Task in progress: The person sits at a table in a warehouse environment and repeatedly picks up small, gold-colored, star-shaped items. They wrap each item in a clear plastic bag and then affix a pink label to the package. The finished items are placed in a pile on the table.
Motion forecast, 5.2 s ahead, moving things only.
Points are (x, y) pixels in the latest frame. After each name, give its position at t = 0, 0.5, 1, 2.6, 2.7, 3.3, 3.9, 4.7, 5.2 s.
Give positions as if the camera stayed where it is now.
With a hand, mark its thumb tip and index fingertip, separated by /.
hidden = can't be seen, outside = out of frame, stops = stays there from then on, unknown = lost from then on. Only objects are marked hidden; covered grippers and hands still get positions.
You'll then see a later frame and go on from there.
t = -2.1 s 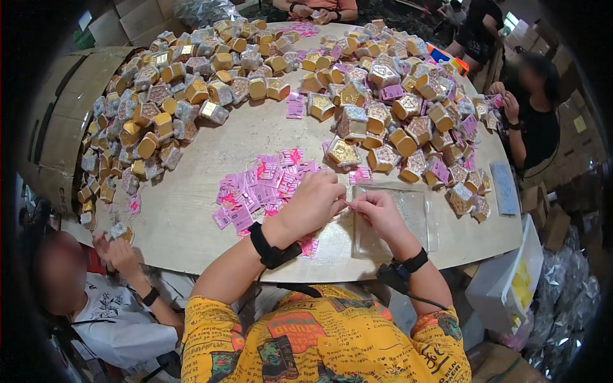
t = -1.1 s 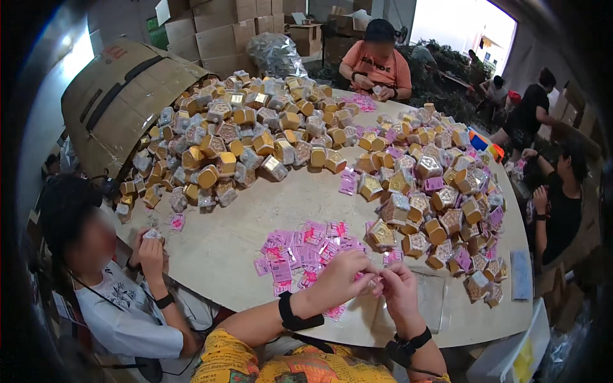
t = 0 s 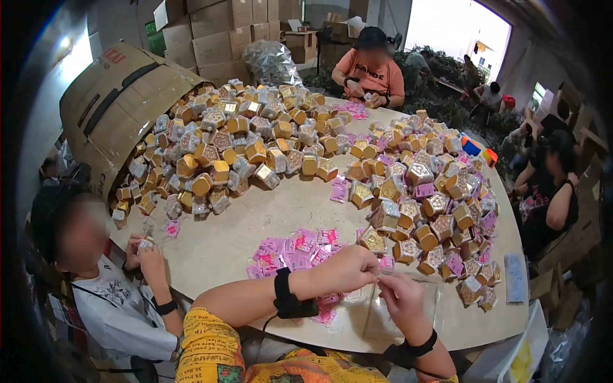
gold star-shaped ornament: (326, 169) (326, 169) hidden (323, 228) (323, 228) (323, 228) (323, 231) (336, 244) hidden
left hand: (374, 281)/(369, 278) (364, 227)/(355, 220) (326, 183)/(327, 179) (306, 212)/(326, 218) (306, 212)/(325, 218) (306, 213)/(322, 219) (306, 214)/(320, 219) (324, 226)/(337, 232) (311, 180)/(305, 165)
right hand: (381, 287)/(380, 280) (400, 277)/(400, 270) (398, 292)/(401, 288) (340, 247)/(346, 245) (340, 248)/(346, 245) (341, 247)/(346, 246) (339, 248)/(342, 246) (344, 253)/(349, 259) (412, 264)/(420, 247)

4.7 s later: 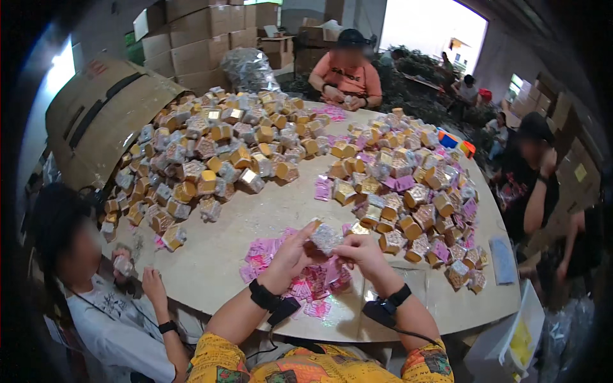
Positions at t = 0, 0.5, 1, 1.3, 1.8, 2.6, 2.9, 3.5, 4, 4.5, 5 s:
gold star-shaped ornament: (286, 171) (289, 172) (290, 172) (291, 174) (293, 177) (279, 214) stops
pink paper tag: hidden hidden hidden hidden hidden hidden (344, 271) (348, 258) (351, 258) (354, 262) (356, 262)
left hand: (311, 223)/(324, 228) (295, 181)/(288, 167) (289, 183)/(292, 179) (279, 189)/(284, 181) (293, 186)/(295, 175) (333, 283)/(343, 272) (335, 281)/(349, 262) (353, 274)/(357, 245) (356, 272)/(354, 248) (359, 275)/(356, 253) (360, 276)/(357, 252)
right hand: (333, 247)/(338, 253) (400, 254)/(405, 237) (380, 296)/(382, 293) (382, 297)/(384, 295) (386, 290)/(388, 289) (390, 280)/(390, 280) (392, 283)/(394, 282) (391, 282)/(392, 281) (397, 286)/(399, 281) stops

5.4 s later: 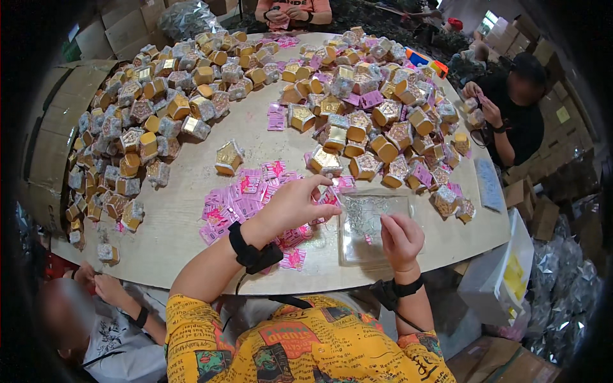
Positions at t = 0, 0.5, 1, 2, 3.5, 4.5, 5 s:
pink paper tag: (328, 197) (328, 198) (327, 193) (321, 233) (318, 242) (329, 240) hidden
left hand: (335, 213)/(326, 186) (335, 211)/(325, 186) (330, 204)/(321, 185) (303, 214)/(303, 205) (303, 241)/(301, 235) (312, 234)/(311, 228) (310, 212)/(307, 211)
right hand: (385, 222)/(384, 216) (386, 222)/(386, 217) (359, 215)/(362, 215) (337, 240)/(338, 236) (325, 232)/(323, 228) (322, 233)/(321, 233) (329, 226)/(330, 221)

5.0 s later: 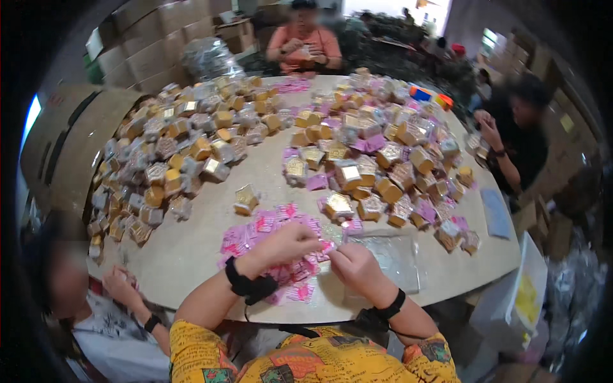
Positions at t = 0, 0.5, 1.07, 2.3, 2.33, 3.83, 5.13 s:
gold star-shaped ornament: (246, 199) (248, 191) (305, 211) (309, 213) (310, 214) (305, 216) (296, 217)
left hand: (318, 250)/(316, 249) (256, 193)/(242, 183) (302, 233)/(301, 203) (305, 235)/(309, 209) (304, 235)/(309, 209) (299, 237)/(307, 215) (293, 237)/(296, 217)
right hand: (334, 262)/(335, 258) (338, 258)/(343, 255) (330, 223)/(334, 219) (330, 225)/(335, 224) (330, 225)/(334, 223) (326, 223)/(328, 228) (315, 226)/(315, 229)

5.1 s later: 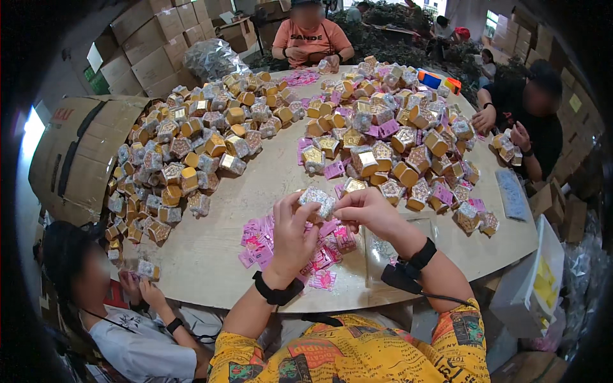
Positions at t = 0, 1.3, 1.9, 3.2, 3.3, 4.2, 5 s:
pink paper tag: hidden hidden (347, 235) (348, 226) (348, 226) (346, 248) (361, 218)
left hand: (315, 225)/(317, 204) (317, 227)/(310, 210) (343, 244)/(348, 227) (338, 223)/(339, 217) (341, 223)/(341, 216) (340, 236)/(345, 224) (241, 149)/(229, 133)
right hand: (336, 212)/(336, 216) (379, 253)/(381, 248) (396, 236)/(396, 237) (373, 226)/(370, 224) (371, 225)/(369, 223) (357, 234)/(355, 235) (371, 215)/(364, 205)

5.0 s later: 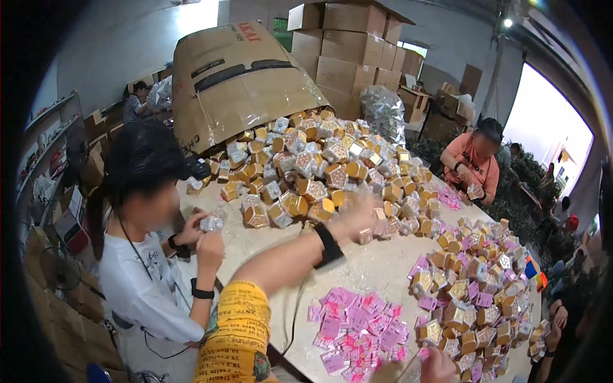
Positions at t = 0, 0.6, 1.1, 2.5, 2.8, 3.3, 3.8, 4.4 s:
gold star-shaped ornament: hidden hidden (356, 300) (370, 292) (407, 296) (411, 300) (406, 324) (407, 329)
gold star-shaped ornament: hidden hidden (311, 314) (335, 308) stops
gold star-shaped ornament: hidden hidden (275, 299) (307, 301) stops
gold star-shaped ornament: hidden hidden (309, 291) (343, 287) stops
gold star-shaped ornament: hidden hidden (335, 276) (351, 272) stops
left hand: (381, 229)/(380, 207) (334, 203)/(325, 184) (328, 253)/(342, 210) (335, 283)/(332, 253) (394, 314)/(412, 291) (409, 311)/(419, 290) (397, 331)/(421, 316) (395, 335)/(420, 322)
right hand: (430, 357)/(433, 348) (434, 370)/(437, 363) outside outside outside/(405, 380) (422, 373)/(427, 368) (416, 342)/(420, 341) (415, 341)/(417, 337)

